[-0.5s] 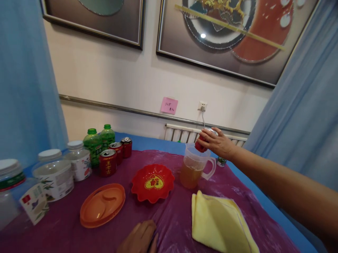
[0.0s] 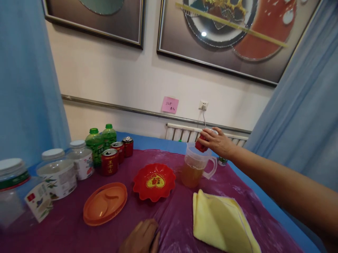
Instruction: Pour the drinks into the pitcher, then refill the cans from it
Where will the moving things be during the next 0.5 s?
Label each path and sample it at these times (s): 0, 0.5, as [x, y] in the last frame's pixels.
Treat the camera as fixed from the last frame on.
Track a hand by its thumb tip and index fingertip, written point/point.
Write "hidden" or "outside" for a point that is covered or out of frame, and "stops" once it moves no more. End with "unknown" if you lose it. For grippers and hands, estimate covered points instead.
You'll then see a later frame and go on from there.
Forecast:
red drink can with gold lettering: [204, 142] [211, 133]
right hand: [208, 141]/[199, 139] [207, 142]/[212, 130]

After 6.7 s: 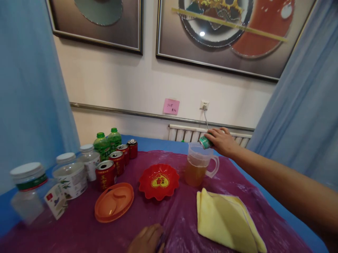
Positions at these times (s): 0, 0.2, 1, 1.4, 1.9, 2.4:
short green can: [207, 141] [209, 138] [76, 210] [80, 204] [86, 203] [92, 201]
round orange pitcher lid: [115, 202] [115, 202] [115, 202] [117, 208] [136, 226] [175, 201]
right hand: [211, 142]/[205, 136] [203, 145]/[208, 137] [124, 240]/[124, 212] [129, 221]/[125, 221] [149, 240]/[148, 238] [185, 214]/[194, 182]

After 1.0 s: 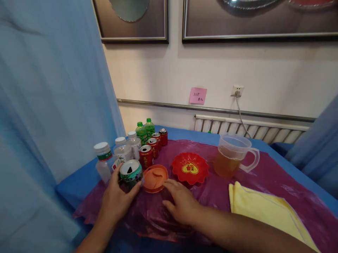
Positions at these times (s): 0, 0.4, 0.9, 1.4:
short green can: [132, 175] [132, 172] [137, 172] [142, 170]
round orange pitcher lid: [155, 179] [156, 180] [174, 196] [211, 183]
left hand: [141, 180]/[125, 164] [140, 174]/[122, 161] [142, 180]/[128, 165] [200, 201]/[202, 192]
right hand: [163, 204]/[161, 183] [166, 191]/[162, 191] [183, 209]/[183, 208] [219, 196]/[227, 169]

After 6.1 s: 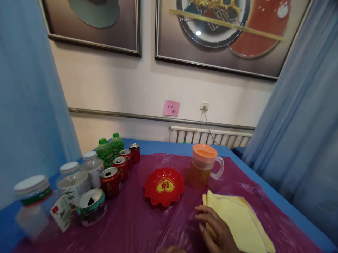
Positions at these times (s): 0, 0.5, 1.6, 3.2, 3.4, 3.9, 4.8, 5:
round orange pitcher lid: [205, 152] [205, 152] [205, 152] [205, 152] [205, 152] [205, 152] [204, 146] [210, 142]
clear plastic pitcher: [202, 169] [202, 169] [202, 169] [202, 169] [202, 169] [202, 169] [199, 164] [204, 158]
right hand: [201, 230]/[196, 219] [194, 203]/[188, 200] [214, 157]/[195, 164] [183, 148]/[172, 168] [196, 183]/[199, 199] [242, 172]/[239, 170] [217, 165]/[217, 160] [215, 161]/[216, 158]

